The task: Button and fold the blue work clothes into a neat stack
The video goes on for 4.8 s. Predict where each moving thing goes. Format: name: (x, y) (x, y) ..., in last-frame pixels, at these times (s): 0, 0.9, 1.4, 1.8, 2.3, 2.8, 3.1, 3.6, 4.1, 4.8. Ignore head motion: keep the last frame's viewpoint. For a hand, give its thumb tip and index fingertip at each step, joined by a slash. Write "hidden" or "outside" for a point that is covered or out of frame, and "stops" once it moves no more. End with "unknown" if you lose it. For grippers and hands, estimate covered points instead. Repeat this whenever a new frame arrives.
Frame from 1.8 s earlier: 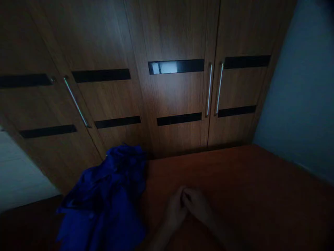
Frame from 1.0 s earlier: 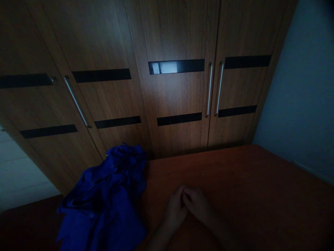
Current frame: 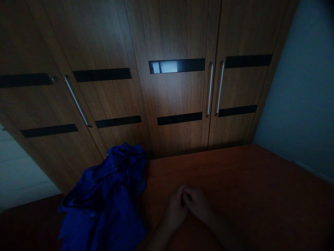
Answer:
blue work shirt with reflective stripes: (105, 205) (105, 205) (105, 205) (113, 206) (110, 202) (143, 198) (170, 195) (188, 212) (187, 215) (187, 204)
left hand: (187, 203)/(192, 192) (187, 202)/(189, 186) (158, 172)/(156, 155) (127, 178)/(123, 166) (119, 172)/(112, 165) unknown
right hand: (184, 194)/(183, 201) (186, 192)/(184, 198) (190, 180)/(187, 186) (188, 182)/(185, 188) (187, 183)/(185, 189) (187, 184)/(186, 189) (203, 173)/(200, 176) (205, 170)/(201, 173) (191, 171)/(191, 172) (230, 145)/(227, 144)

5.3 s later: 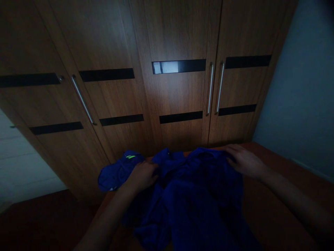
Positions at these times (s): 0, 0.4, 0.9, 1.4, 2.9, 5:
blue work shirt with reflective stripes: (190, 201) (191, 204) (203, 191) (191, 182) (198, 201) (191, 200)
left hand: (154, 175)/(159, 172) (145, 172)/(146, 174) (133, 132)/(141, 126) (169, 111)/(165, 97) (156, 186)/(157, 180) (152, 190)/(151, 186)

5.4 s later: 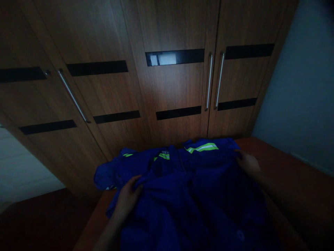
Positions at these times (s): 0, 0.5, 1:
right hand: (235, 157)/(233, 151) (213, 202)/(214, 203) (215, 217)/(204, 200)

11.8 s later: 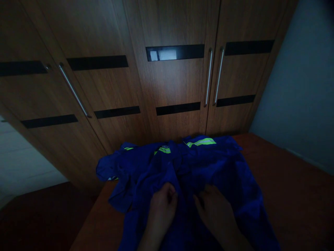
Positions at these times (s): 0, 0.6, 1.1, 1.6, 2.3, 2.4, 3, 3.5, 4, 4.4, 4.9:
left hand: (174, 194)/(176, 196) (177, 191)/(176, 193) (177, 189)/(176, 192) (179, 191)/(178, 192) (185, 194)/(185, 194) (185, 195)/(186, 194) (187, 197)/(190, 197) (185, 198)/(190, 198) (185, 194)/(185, 200) stops
right hand: (198, 195)/(199, 202) (194, 192)/(195, 191) (185, 191)/(184, 190) (195, 190)/(194, 182) (196, 190)/(196, 190) (195, 192)/(195, 192) (193, 193)/(191, 191) (190, 198)/(186, 194) (191, 202)/(186, 198) (190, 199)/(187, 197) (191, 199)/(189, 194)

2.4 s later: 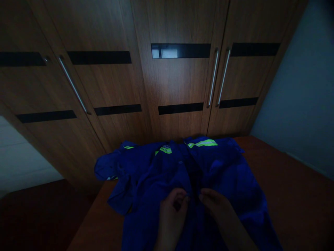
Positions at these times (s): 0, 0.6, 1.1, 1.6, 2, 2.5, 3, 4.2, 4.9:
left hand: (188, 197)/(188, 196) (190, 200)/(193, 200) (188, 201)/(193, 201) (188, 196)/(188, 203) (188, 196)/(186, 202) (188, 198)/(187, 201) (187, 203)/(186, 203) (185, 211)/(190, 213) (190, 211)/(196, 216)
right hand: (199, 194)/(198, 194) (197, 196)/(194, 193) (193, 201)/(189, 196) (193, 204)/(189, 201) (193, 202)/(190, 200) (194, 202)/(191, 197) (196, 196)/(192, 200) (196, 181)/(194, 169) (199, 178)/(196, 171)

